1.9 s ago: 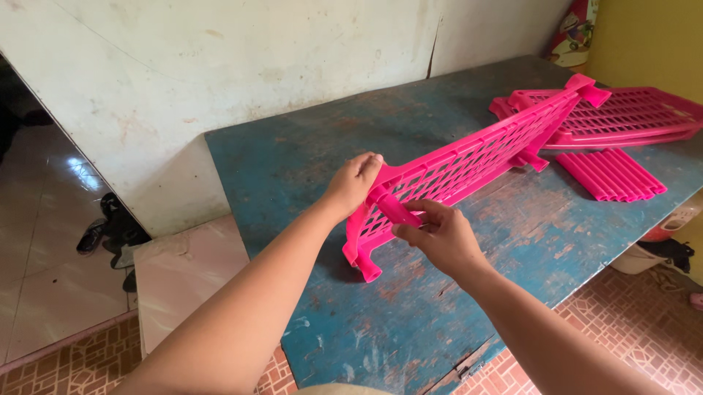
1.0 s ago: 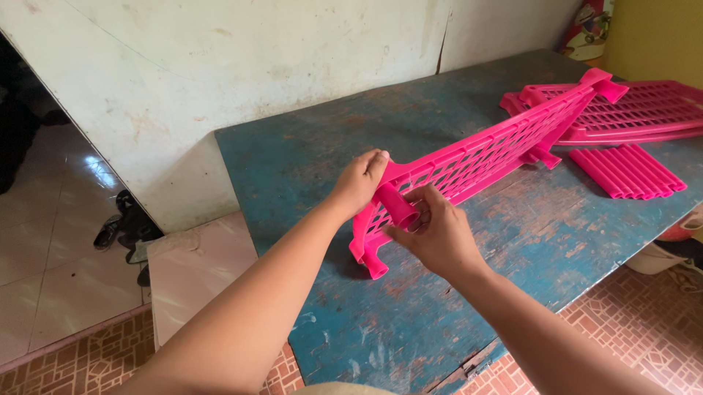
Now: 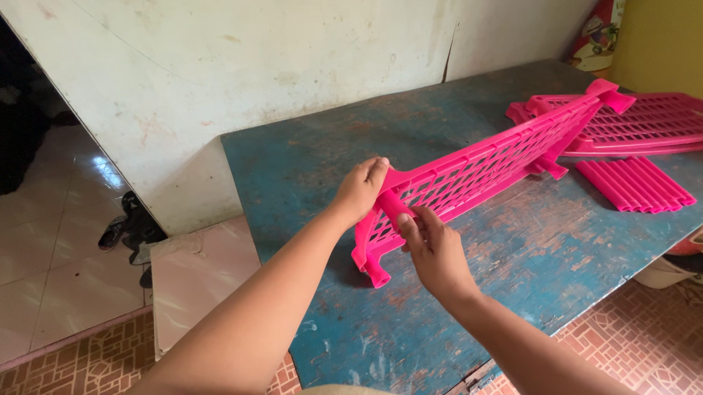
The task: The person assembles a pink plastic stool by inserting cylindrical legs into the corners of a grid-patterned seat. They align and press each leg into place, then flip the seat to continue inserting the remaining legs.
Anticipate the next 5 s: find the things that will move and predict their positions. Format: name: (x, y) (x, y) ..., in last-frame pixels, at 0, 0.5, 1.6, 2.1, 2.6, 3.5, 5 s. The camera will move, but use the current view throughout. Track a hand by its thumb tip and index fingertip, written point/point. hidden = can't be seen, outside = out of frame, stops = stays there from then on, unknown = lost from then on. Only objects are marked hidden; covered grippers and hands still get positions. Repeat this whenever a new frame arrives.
pink plastic grid panel: (480, 169) (479, 171) (469, 178) (460, 178) (461, 173) (462, 178) (465, 178)
right hand: (401, 217)/(406, 215) (397, 231)/(403, 212) (387, 234)/(412, 214) (406, 206)/(406, 217) (417, 202)/(398, 218) (393, 208)/(401, 212) (387, 218)/(405, 211)

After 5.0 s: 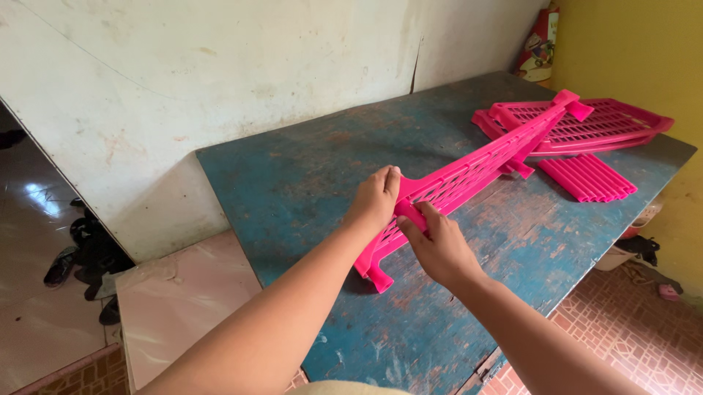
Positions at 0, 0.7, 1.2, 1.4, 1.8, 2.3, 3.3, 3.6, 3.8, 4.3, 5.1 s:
short pink plastic foot: (412, 217) (412, 214) (407, 234) (412, 235) (412, 220) (410, 218) stops
right hand: (401, 221)/(414, 214) (405, 226)/(413, 201) (420, 212)/(411, 232) (427, 213)/(416, 234) (402, 222)/(413, 229) (413, 201)/(406, 221) (401, 225)/(414, 212) (403, 219)/(413, 219) (401, 232)/(420, 201) (411, 224)/(415, 212) (406, 219)/(405, 213)

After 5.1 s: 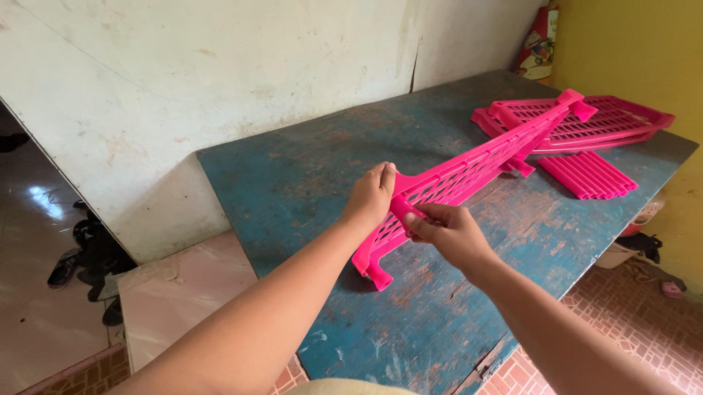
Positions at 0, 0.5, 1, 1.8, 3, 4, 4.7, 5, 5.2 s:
pink plastic grid panel: (470, 178) (468, 175) (469, 174) (478, 168) (497, 160) (498, 152) (494, 152) (501, 150) (502, 153)
short pink plastic foot: (405, 213) (408, 211) (409, 211) (412, 214) (415, 210) (412, 207) stops
left hand: (391, 163)/(392, 176) (392, 163)/(394, 177) (391, 163)/(394, 176) (391, 164)/(394, 171) (431, 234)/(391, 187) (430, 229)/(383, 193) (431, 231)/(386, 192) stops
right hand: (405, 216)/(405, 210) (405, 226)/(410, 198) (403, 233)/(410, 201) (417, 244)/(396, 163) (427, 233)/(399, 169) (432, 228)/(393, 175) (434, 226)/(391, 177) (440, 225)/(394, 167) (441, 198)/(422, 143)

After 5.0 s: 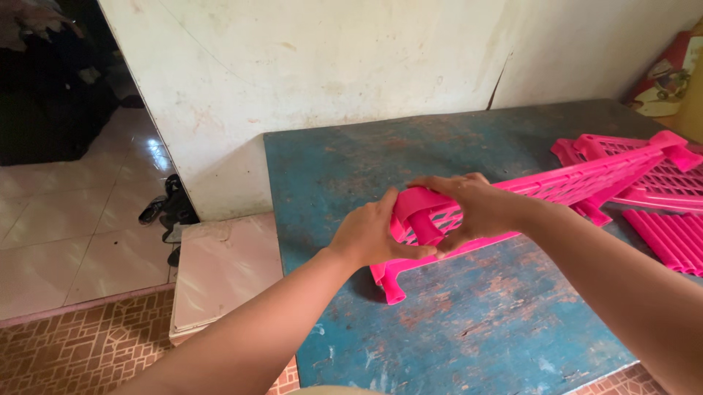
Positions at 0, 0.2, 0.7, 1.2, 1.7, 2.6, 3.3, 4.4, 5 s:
pink plastic grid panel: (532, 192) (532, 195) (523, 211) (552, 208) (525, 218) (487, 229) (500, 236) (550, 240) (541, 227)
short pink plastic foot: (425, 229) (424, 225) (417, 228) (388, 207) (370, 221) (345, 242) (353, 243) (369, 247) (369, 247)
left hand: (431, 258)/(400, 206) (431, 256)/(400, 203) (426, 263)/(411, 193) (387, 231)/(397, 168) (395, 231)/(402, 191) (408, 253)/(421, 221) (466, 253)/(481, 220) (646, 270)/(656, 237) (663, 250)/(671, 222)
right hand: (444, 255)/(413, 184) (458, 227)/(451, 166) (555, 169)/(554, 180) (549, 196)/(542, 203) (505, 226)/(503, 223) (476, 269)/(472, 277) (536, 254)/(534, 240) outside outside

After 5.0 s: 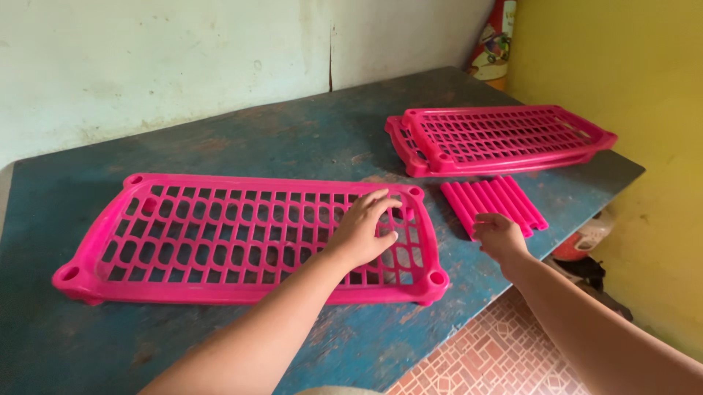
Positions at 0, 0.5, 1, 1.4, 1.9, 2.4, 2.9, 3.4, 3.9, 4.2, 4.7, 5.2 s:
pink plastic grid panel: (261, 238) (269, 237) (279, 237) (281, 233) (265, 234) (273, 233) (263, 235) stops
long pink plastic tube: (458, 210) (453, 212) (447, 212) (444, 213) (452, 177) (466, 148) (452, 151) (430, 163) (419, 160) stops
left hand: (395, 236)/(396, 204) (401, 225)/(401, 196) (391, 219)/(390, 191) (390, 221)/(389, 192) (392, 213)/(388, 192) (427, 186)/(415, 175) (401, 193)/(391, 177) (386, 248)/(375, 197) stops
right hand: (478, 229)/(474, 216) (466, 228)/(464, 212) (453, 227)/(454, 211) (448, 232)/(456, 211) (447, 205)/(448, 193) (443, 169)/(440, 154) (443, 148)/(438, 149) (422, 162)/(422, 163) (409, 159)/(414, 158) (410, 160)/(415, 154) (410, 153)/(414, 154) (409, 142)/(412, 142)

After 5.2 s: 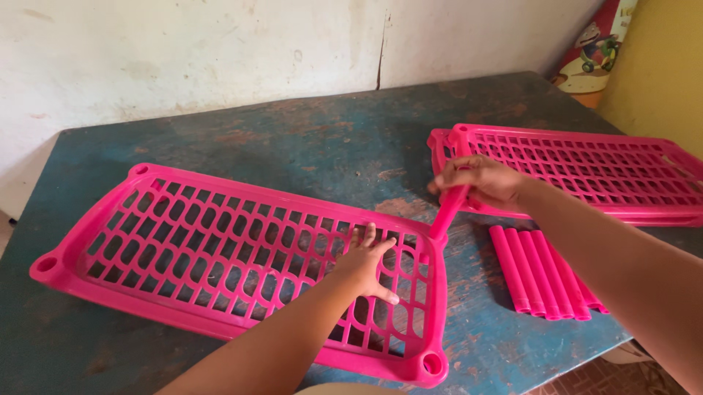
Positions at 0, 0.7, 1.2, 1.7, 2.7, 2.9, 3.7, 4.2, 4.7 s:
pink plastic grid panel: (252, 263) (259, 263) (263, 261) (266, 261) (267, 260) (266, 259) (266, 263) (267, 263) (256, 255)
left hand: (391, 308)/(394, 239) (400, 300)/(394, 235) (397, 297)/(400, 230) stops
right hand: (443, 184)/(448, 184) (441, 170)/(444, 174) (446, 181)/(446, 178) (446, 160)/(449, 174) (438, 165)/(446, 175) (445, 177)/(445, 161) (435, 171)/(444, 172) (438, 157)/(445, 172) (445, 159)/(453, 173)

